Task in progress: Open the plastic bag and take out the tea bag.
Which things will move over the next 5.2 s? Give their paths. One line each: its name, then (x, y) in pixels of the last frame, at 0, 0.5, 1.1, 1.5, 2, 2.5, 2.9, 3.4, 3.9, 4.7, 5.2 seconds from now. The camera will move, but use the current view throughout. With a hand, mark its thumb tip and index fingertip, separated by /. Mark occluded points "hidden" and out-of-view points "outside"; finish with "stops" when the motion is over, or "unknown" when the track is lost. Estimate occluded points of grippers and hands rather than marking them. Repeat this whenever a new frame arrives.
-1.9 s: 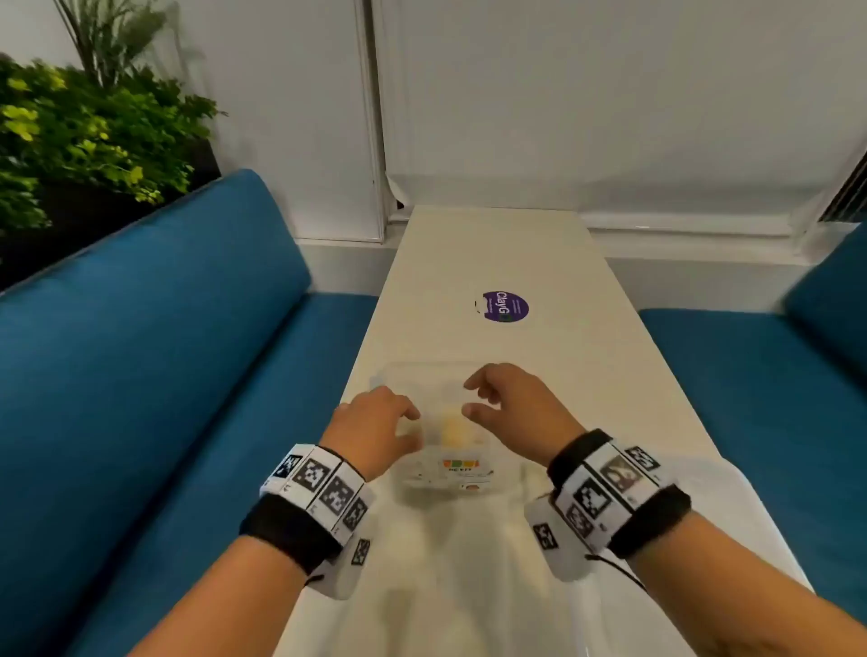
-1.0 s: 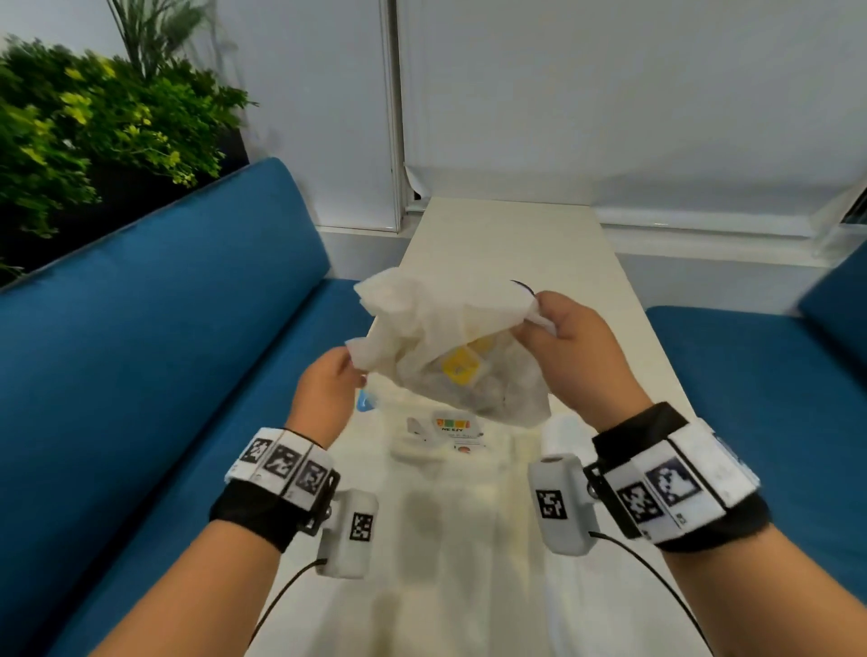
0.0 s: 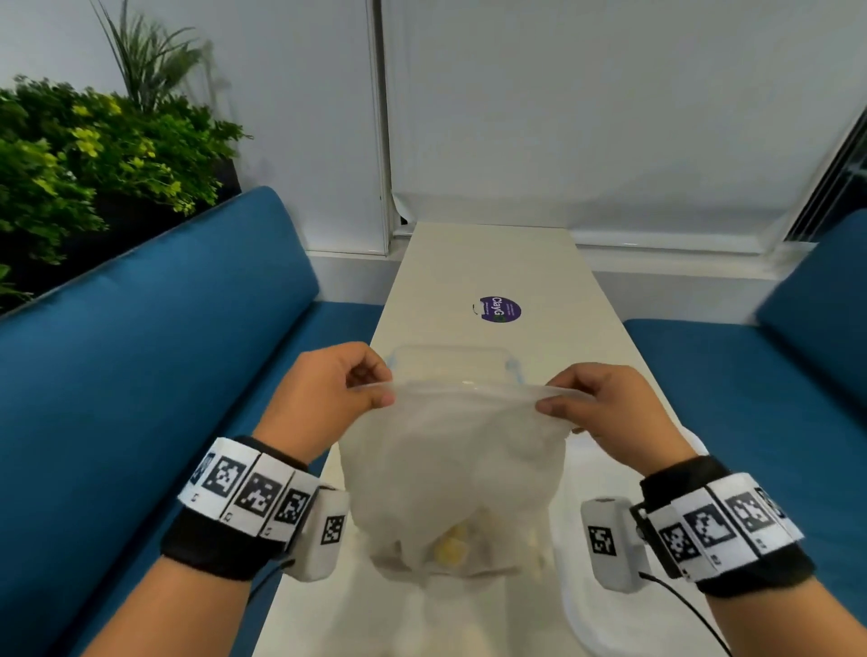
translucent plastic bag: (454, 481) (422, 501) (438, 495) (437, 504) (411, 494) (419, 512) (415, 505) (424, 510) (436, 519) (427, 532) (437, 534)
left hand: (395, 392)/(388, 386) (409, 413)/(395, 410) (366, 406)/(392, 401) (399, 399)/(389, 418) (350, 365)/(340, 379) (364, 478)/(376, 495) (369, 453)/(397, 458) (351, 449)/(388, 450) (372, 506)/(392, 495) (362, 493)/(391, 498) (397, 527)/(382, 493)
right hand: (537, 402)/(546, 406) (387, 407)/(388, 390) (553, 426)/(541, 405) (509, 441)/(499, 445) (449, 486)/(440, 466) (479, 424)/(477, 434) (474, 465)/(480, 474) (446, 519)/(450, 483) (462, 488)/(476, 432) (452, 538)/(471, 479) (467, 475)/(445, 475)

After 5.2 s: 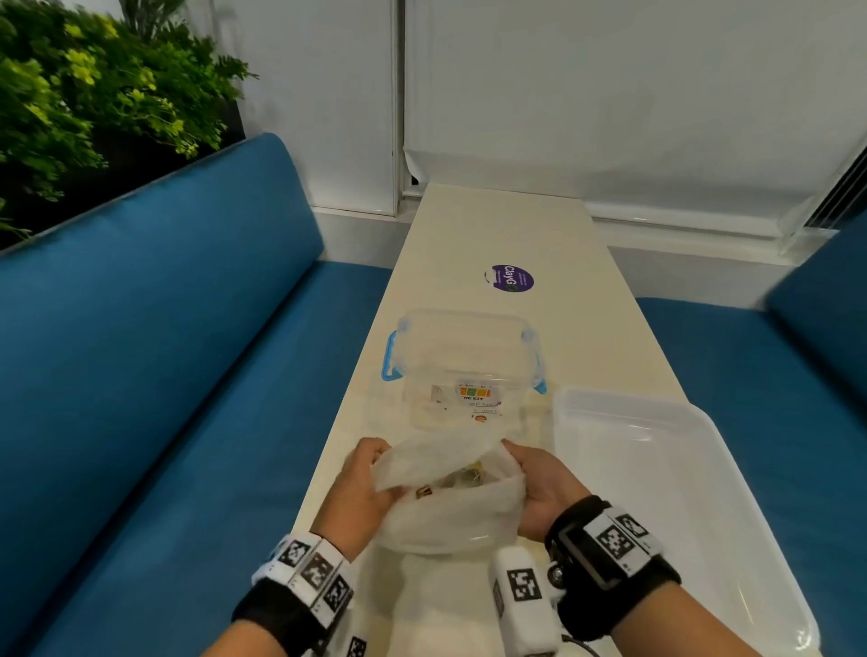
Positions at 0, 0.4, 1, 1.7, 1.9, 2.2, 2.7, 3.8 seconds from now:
translucent plastic bag: (450, 496) (434, 489) (435, 510) (445, 504) (446, 502) (439, 504) (431, 496) (430, 505)
left hand: (411, 487)/(396, 453) (378, 454)/(394, 450) (369, 442)/(404, 458) (389, 487)/(410, 463) (384, 488)/(403, 452) (390, 487)/(400, 441) (396, 493)/(424, 438) (390, 495)/(414, 448)
right hand: (483, 441)/(460, 440) (465, 482)/(471, 478) (462, 446)/(453, 464) (495, 462)/(478, 454) (485, 467)/(471, 465) (495, 466)/(487, 444) (440, 520)/(429, 463) (440, 504)/(431, 469)

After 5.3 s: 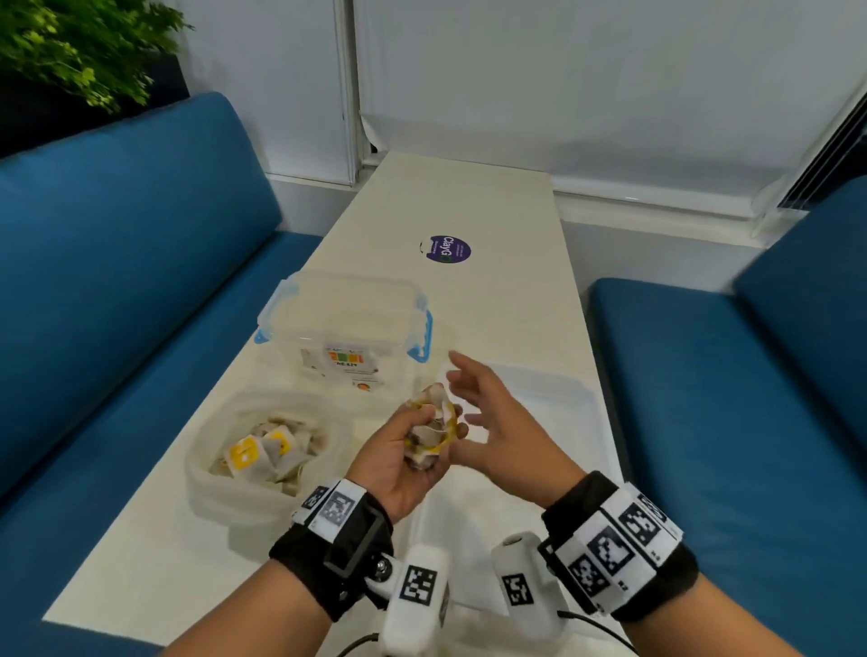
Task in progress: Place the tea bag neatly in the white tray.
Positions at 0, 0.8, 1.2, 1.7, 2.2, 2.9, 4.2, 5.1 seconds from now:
handful of tea bags: (431, 427) (413, 443) (421, 463) (415, 461) (414, 450) (414, 455) (404, 463) (406, 454)
tea bag with yellow tag: hidden (475, 430) (487, 392) (468, 392) (465, 386) (457, 376) stops
tea bag with yellow tag: hidden hidden hidden hidden hidden hidden (468, 410) (446, 389)
left hand: (436, 403)/(447, 390) (425, 421)/(437, 415) (430, 438)/(443, 433) (425, 438)/(441, 433) (419, 421)/(435, 419) (425, 417)/(441, 438) (408, 431)/(428, 441) (411, 413)/(434, 431)
right hand: (437, 444)/(442, 354) (466, 415)/(464, 422) (506, 393)/(493, 387) (485, 392)/(474, 388) (478, 384)/(485, 381) (447, 431)/(431, 426) (476, 396)/(479, 399) (443, 394)/(447, 390)

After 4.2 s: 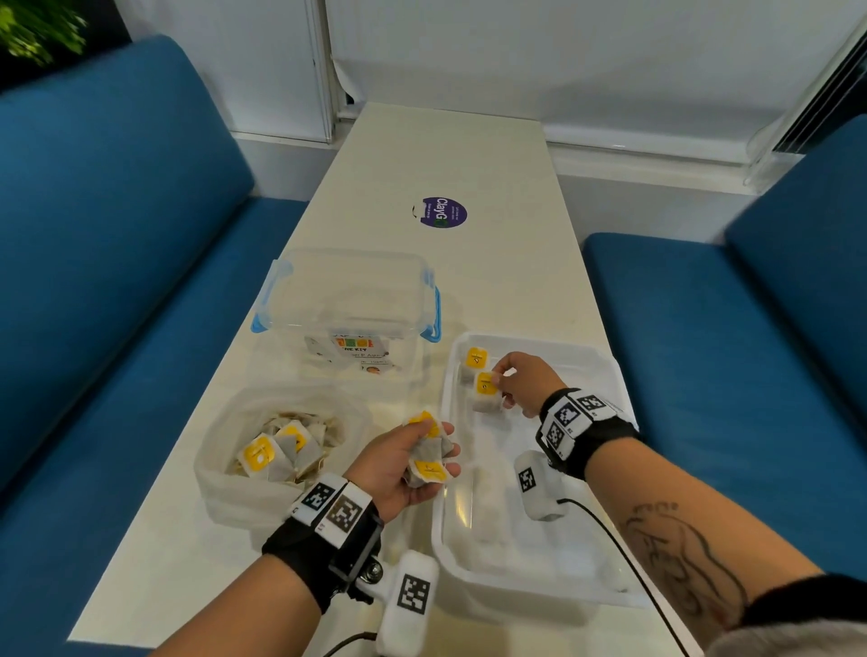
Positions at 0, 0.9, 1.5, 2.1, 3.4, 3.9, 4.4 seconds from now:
handful of tea bags: (428, 451) (431, 443) (447, 439) (436, 451) hidden hidden hidden
tea bag with yellow tag: (486, 389) (469, 372) stops
tea bag with yellow tag: hidden hidden hidden hidden (430, 441) (422, 456) (419, 456)
left hand: (429, 417)/(451, 427) (432, 401)/(457, 416) (463, 416)/(464, 404) (449, 432)/(456, 422) (451, 403)/(453, 389) (446, 428)/(444, 412) (431, 435)/(440, 418)
right hand: (492, 373)/(495, 376) (463, 377)/(467, 372) (487, 378)/(496, 378) (500, 387)/(498, 392) (476, 411)/(483, 412) (479, 398)/(485, 405) (492, 406)/(489, 408)

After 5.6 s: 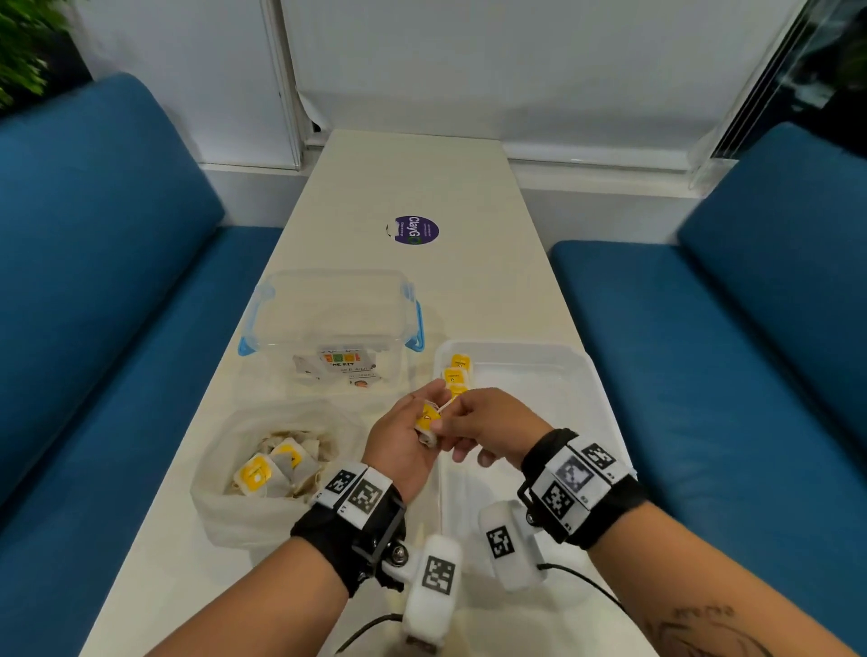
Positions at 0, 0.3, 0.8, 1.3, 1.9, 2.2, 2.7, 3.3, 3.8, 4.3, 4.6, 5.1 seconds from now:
translucent plastic bag: (276, 471) (276, 471) (276, 471) (276, 471) (276, 471) (276, 471) (282, 488) (287, 491) (278, 483) (270, 476) stops
tea bag with yellow tag: (428, 421) (445, 428) (467, 404) (460, 445) (459, 432) stops
handful of tea bags: hidden hidden hidden hidden hidden hidden (257, 476) (269, 461) (324, 368) (441, 386) (461, 396) (431, 393)
left hand: (422, 398)/(446, 385) (435, 396)/(461, 380) (443, 436)/(436, 414) (433, 479)/(432, 437) (442, 486)/(431, 445) (344, 422)/(350, 393) (247, 481)/(227, 438) (248, 471)/(233, 430) (267, 325)/(332, 324) (436, 358)/(462, 360) (457, 366)/(476, 366) (436, 367)/(453, 365)
right hand: (427, 425)/(440, 429) (440, 427)/(452, 420) (475, 394)/(481, 403) (467, 432)/(468, 436) (454, 411)/(481, 408) (392, 353)/(409, 352) (238, 490)/(255, 460) (280, 468)/(266, 452) (327, 387)/(317, 360) (433, 410)/(430, 360) (480, 386)/(467, 365) (479, 371)/(490, 370)

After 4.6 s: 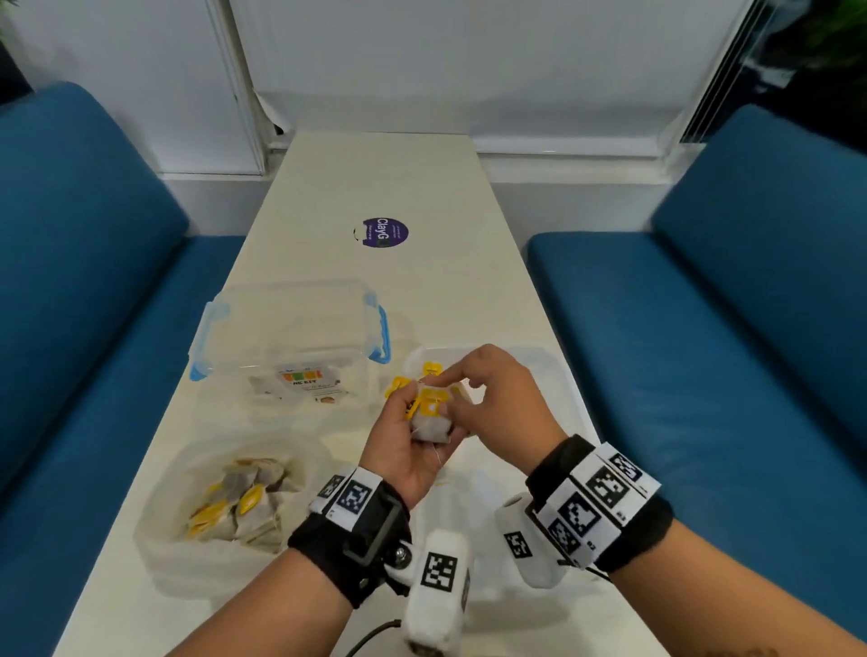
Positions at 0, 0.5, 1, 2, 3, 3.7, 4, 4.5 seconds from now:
handful of tea bags: (425, 410) (394, 409) (355, 416) (371, 430) (398, 431) (366, 421) stops
tea bag with yellow tag: hidden (431, 401) (456, 450) (431, 470) stops
tea bag with yellow tag: hidden hidden hidden hidden hidden (461, 408) (452, 445) (452, 471)
left hand: (420, 379)/(441, 377) (397, 381)/(417, 377) (345, 388)/(364, 387) (360, 400)/(381, 398) (413, 417)/(411, 406) (389, 414)/(386, 405) (379, 414)/(377, 403) (381, 417)/(380, 408)
right hand: (443, 400)/(429, 379) (438, 387)/(447, 386) (458, 431)/(457, 435) (441, 426)/(435, 415) (457, 428)/(433, 413) (464, 413)/(452, 396) (452, 424)/(449, 436) (461, 459)/(454, 465)

